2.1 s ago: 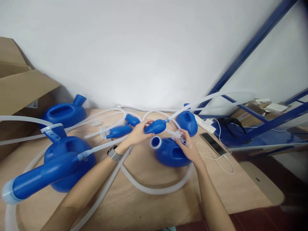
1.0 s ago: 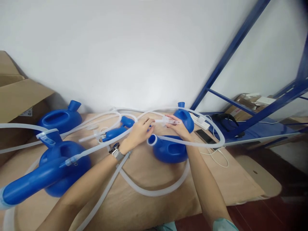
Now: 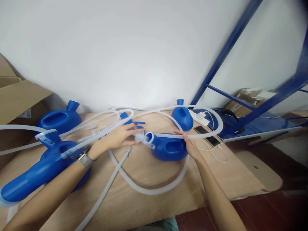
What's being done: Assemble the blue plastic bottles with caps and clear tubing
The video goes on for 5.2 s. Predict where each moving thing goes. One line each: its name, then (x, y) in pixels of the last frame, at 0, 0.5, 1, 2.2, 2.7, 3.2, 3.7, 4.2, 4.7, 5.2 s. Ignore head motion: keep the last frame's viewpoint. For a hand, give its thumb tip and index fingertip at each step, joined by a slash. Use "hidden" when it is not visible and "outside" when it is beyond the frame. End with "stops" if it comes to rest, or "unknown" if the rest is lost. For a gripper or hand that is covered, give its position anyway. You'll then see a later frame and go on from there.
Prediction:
translucent cap with strap: (141, 137) (145, 141) (146, 142) (148, 141) (148, 141) (148, 142) stops
clear corrugated tube: (220, 124) (204, 116) (199, 115) (193, 117) stops
left hand: (138, 142)/(144, 130) (141, 146)/(150, 137) (143, 147)/(152, 138) (150, 148)/(150, 135) (150, 149)/(149, 136) (148, 151)/(153, 136) (146, 140)/(150, 140) (146, 138)/(150, 136) (149, 148)/(153, 137) (154, 150)/(153, 140)
right hand: (184, 133)/(173, 131) (174, 130)/(175, 126) (171, 131)/(170, 132) (169, 132)/(171, 141) (169, 132)/(172, 142) (169, 132)/(173, 142) (169, 132)/(172, 142) (169, 132)/(174, 142) (170, 132)/(170, 141) (169, 133)/(170, 142)

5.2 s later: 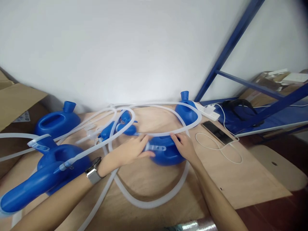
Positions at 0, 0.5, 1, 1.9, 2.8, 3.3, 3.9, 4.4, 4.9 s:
blue plastic bottle with handle: (167, 151) (168, 150) (168, 149) (161, 155) (157, 155) stops
translucent cap with strap: (146, 146) (148, 147) (149, 148) (135, 141) stops
clear corrugated tube: (200, 116) (200, 116) (200, 116) (190, 113) stops
left hand: (153, 153)/(152, 140) (152, 152)/(151, 144) (153, 153)/(156, 140) (146, 151)/(132, 135) (139, 143)/(134, 136) (139, 145)/(132, 134) (135, 144)/(129, 144) stops
right hand: (171, 132)/(172, 141) (171, 132)/(174, 142) (172, 130)/(175, 141) (158, 154)/(156, 140) (137, 154)/(129, 136) (136, 151)/(129, 135) (136, 156)/(128, 133) (134, 155)/(128, 135) (134, 140)/(129, 135)

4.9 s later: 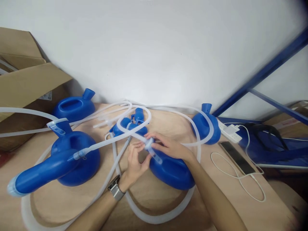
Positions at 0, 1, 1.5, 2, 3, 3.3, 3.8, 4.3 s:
translucent cap with strap: (149, 144) (149, 143) (148, 142) (148, 143) (148, 135) (144, 143) (132, 144) (129, 165)
clear corrugated tube: (211, 128) (211, 128) (211, 128) (211, 128) (211, 132) (213, 134) stops
left hand: (149, 152)/(146, 147) (147, 149)/(149, 142) (145, 145)/(152, 139) (147, 146)/(151, 141) (154, 136)/(145, 132) (150, 151)/(149, 135) (132, 148)/(139, 139) (145, 157)/(151, 139)
right hand: (151, 146)/(145, 138) (152, 151)/(146, 133) (152, 154)/(148, 132) (153, 153)/(151, 139) (153, 153)/(151, 144) (155, 156)/(149, 145) (158, 159)/(150, 136) (156, 158)/(148, 140)

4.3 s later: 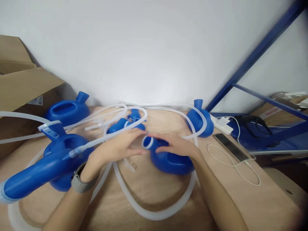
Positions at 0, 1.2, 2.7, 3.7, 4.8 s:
translucent cap with strap: (126, 160) (126, 160) (136, 148) (139, 138) (157, 142)
left hand: (144, 152)/(149, 133) (149, 120)/(159, 133) (136, 152)/(138, 142) (133, 144)/(135, 140) (151, 149)/(158, 138)
right hand: (155, 152)/(146, 135) (152, 158)/(145, 142) (156, 153)/(148, 135) (159, 150)/(152, 135) (158, 150)/(161, 148)

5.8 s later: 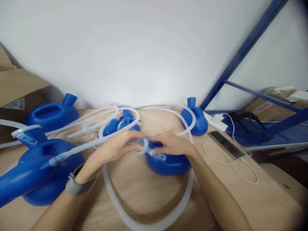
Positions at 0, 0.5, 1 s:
left hand: (146, 147)/(149, 139) (147, 148)/(153, 140) (149, 149)/(149, 148)
right hand: (149, 152)/(147, 148) (151, 154)/(143, 141) (157, 155)/(147, 146)

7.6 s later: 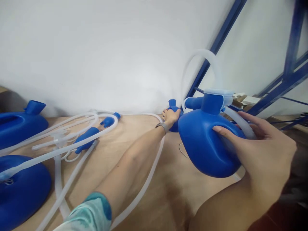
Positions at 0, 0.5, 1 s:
blue plastic bottle with handle: (212, 140) (180, 135) (175, 131)
translucent cap with strap: (218, 95) (177, 107) (168, 114)
clear corrugated tube: (202, 53) (215, 157) (207, 153)
blue plastic bottle with handle: (173, 117) (119, 120) (89, 143)
left hand: (182, 110)/(177, 108) (119, 115)/(120, 112) (98, 132)/(103, 126)
right hand: (213, 124)/(239, 111) (179, 120)/(190, 113) (171, 123)/(179, 114)

